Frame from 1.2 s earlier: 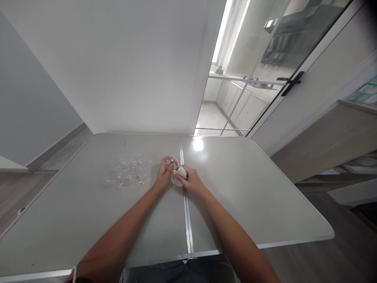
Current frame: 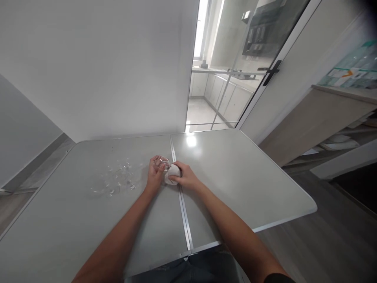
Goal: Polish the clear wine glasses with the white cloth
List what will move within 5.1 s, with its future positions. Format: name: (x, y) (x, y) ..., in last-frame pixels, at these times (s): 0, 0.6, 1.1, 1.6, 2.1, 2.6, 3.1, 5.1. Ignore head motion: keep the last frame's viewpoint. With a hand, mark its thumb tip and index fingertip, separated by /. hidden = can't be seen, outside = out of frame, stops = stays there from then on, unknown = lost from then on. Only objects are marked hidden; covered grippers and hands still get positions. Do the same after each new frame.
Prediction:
white cloth: (172, 174) (200, 157) (184, 160) (189, 160) (182, 163) (181, 169) (181, 171) (173, 171)
clear wine glass: (163, 165) (162, 163) (163, 167) (160, 174) stops
left hand: (165, 165)/(162, 158) (163, 165)/(157, 157) (172, 171)/(164, 160) (173, 172)/(171, 171) (173, 173)/(169, 172) (173, 172)/(169, 172) (173, 172)/(170, 172) (175, 176)/(172, 177)
right hand: (171, 175)/(172, 170) (196, 155)/(196, 158) (181, 162)/(183, 159) (184, 160)/(187, 158) (179, 162)/(185, 167) (182, 162)/(184, 165) (179, 164)/(181, 165) (177, 166)/(173, 167)

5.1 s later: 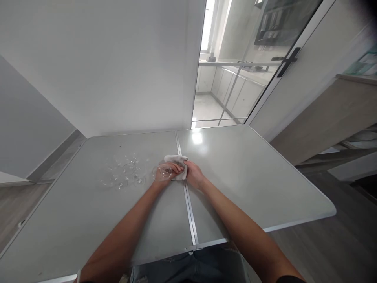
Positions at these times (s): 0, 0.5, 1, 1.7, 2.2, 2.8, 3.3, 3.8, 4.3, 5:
white cloth: (178, 167) (176, 160) (177, 158) (177, 171) (177, 172) (178, 165) (175, 161) (175, 157) (177, 164) (183, 166)
clear wine glass: (166, 171) (167, 173) (165, 171) (162, 171) (163, 171) (162, 169) (160, 165) (160, 165) (161, 166) (164, 166)
left hand: (181, 172)/(178, 173) (181, 173)/(178, 174) (178, 171)/(176, 172) (178, 169)/(173, 171) (176, 168)/(173, 170) (178, 167)/(173, 168) (172, 163)/(168, 164) (173, 164)/(168, 164) (175, 167)/(169, 167) (177, 165)/(173, 165)
right hand: (183, 161)/(179, 162) (183, 161)/(178, 161) (183, 161)/(179, 163) (181, 162)/(177, 165) (181, 161)/(177, 165) (183, 161)/(179, 163) (176, 170)/(174, 159) (177, 166)/(176, 162) (179, 164)/(174, 159) (181, 163)/(181, 161)

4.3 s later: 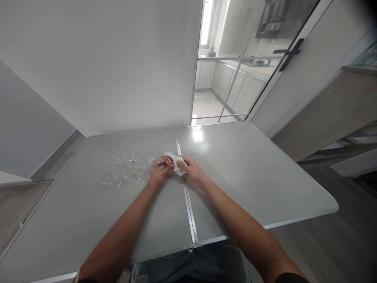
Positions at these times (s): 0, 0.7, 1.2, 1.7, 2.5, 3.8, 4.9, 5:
white cloth: (176, 162) (182, 164) (182, 166) (187, 162) (206, 162) (178, 173) (176, 242) (186, 192)
clear wine glass: (159, 165) (162, 165) (170, 161) (184, 157) (205, 146) stops
clear wine glass: (135, 174) (135, 174) (135, 174) (135, 174) (135, 174) (160, 166) (171, 159) (166, 161)
left hand: (174, 165)/(168, 165) (176, 163)/(172, 164) (177, 162)/(176, 154) (179, 166)/(176, 152) (176, 162)/(179, 168) (174, 164)/(178, 160) (171, 162)/(170, 151) (173, 163)/(170, 151)
right hand: (178, 163)/(173, 157) (180, 161)/(180, 159) (176, 167)/(175, 161) (186, 160)/(183, 158) (202, 150)/(204, 151) (171, 160)/(173, 164) (132, 202)/(147, 220) (171, 153)/(172, 174)

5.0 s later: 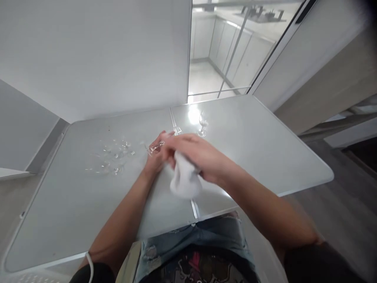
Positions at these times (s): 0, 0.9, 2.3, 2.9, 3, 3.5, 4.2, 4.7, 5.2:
white cloth: (185, 178) (189, 136) (177, 146) (179, 144) (178, 144) (174, 146) (174, 145) (177, 147) (173, 146)
clear wine glass: (161, 143) (162, 136) (169, 148) (170, 145) (169, 144) (166, 146) stops
left hand: (169, 145)/(165, 131) (158, 147)/(158, 131) (161, 147)/(165, 149) (169, 144)/(162, 142) (164, 140)/(158, 142) (161, 140)/(156, 144) stops
right hand: (163, 131)/(167, 158) (201, 121)/(188, 128) (178, 156)/(174, 131) (185, 148)/(179, 130) (183, 153)/(176, 131) (184, 152)/(173, 136) (185, 151)/(174, 132) (183, 150)/(175, 137) (185, 150)/(174, 131)

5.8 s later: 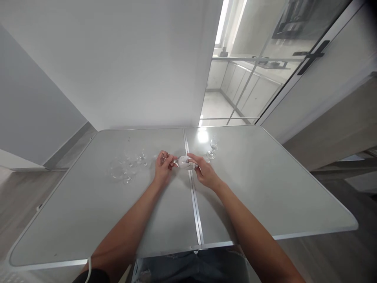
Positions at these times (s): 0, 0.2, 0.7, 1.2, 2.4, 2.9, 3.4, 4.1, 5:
white cloth: (186, 163) (187, 160) (191, 161) (202, 154) (199, 156) (197, 154) (193, 156) (196, 158) (197, 162)
clear wine glass: (178, 163) (178, 163) (180, 162) (172, 157) (194, 163) (194, 162) (190, 161) (193, 162) (194, 166)
left hand: (174, 156)/(168, 160) (173, 155)/(167, 159) (172, 155)/(167, 159) (166, 153)/(162, 157) (190, 169)/(190, 170) (189, 169)/(185, 176) (185, 163)/(184, 171) (187, 167)/(186, 172) (192, 172)/(190, 175)
right hand: (196, 169)/(187, 155) (197, 168)/(182, 163) (195, 166)/(193, 153) (206, 157)/(205, 149) (199, 160)/(203, 157) (207, 152)/(204, 152) (193, 165)/(193, 163) (208, 149)/(198, 152) (196, 158)/(196, 164)

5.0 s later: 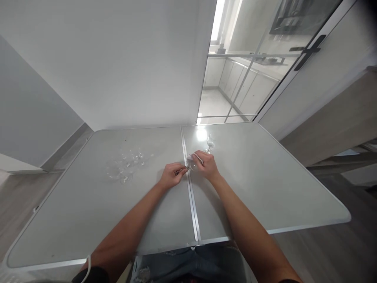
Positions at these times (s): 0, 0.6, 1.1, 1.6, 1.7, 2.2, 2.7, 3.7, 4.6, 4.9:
white cloth: (194, 160) (193, 150) (194, 160) (192, 156) (192, 153) (190, 160) (195, 156) (184, 165) stops
clear wine glass: (190, 164) (185, 155) (191, 164) (186, 156) (183, 152) (187, 161) (189, 158) (178, 157) (174, 156) (173, 156)
left hand: (188, 171)/(187, 173) (180, 160)/(181, 167) (188, 170)/(187, 173) (180, 160)/(182, 166) (177, 157)/(179, 163) (186, 166)/(184, 173) (184, 163)/(183, 165) (174, 158)/(177, 150) (173, 159)/(174, 150) (174, 159)/(174, 150)
right hand: (193, 157)/(192, 162) (196, 157)/(191, 147) (194, 154)/(190, 161) (202, 149)/(195, 148) (201, 151)/(196, 147) (189, 161)/(186, 155) (206, 149)/(191, 147) (183, 165)/(181, 166) stops

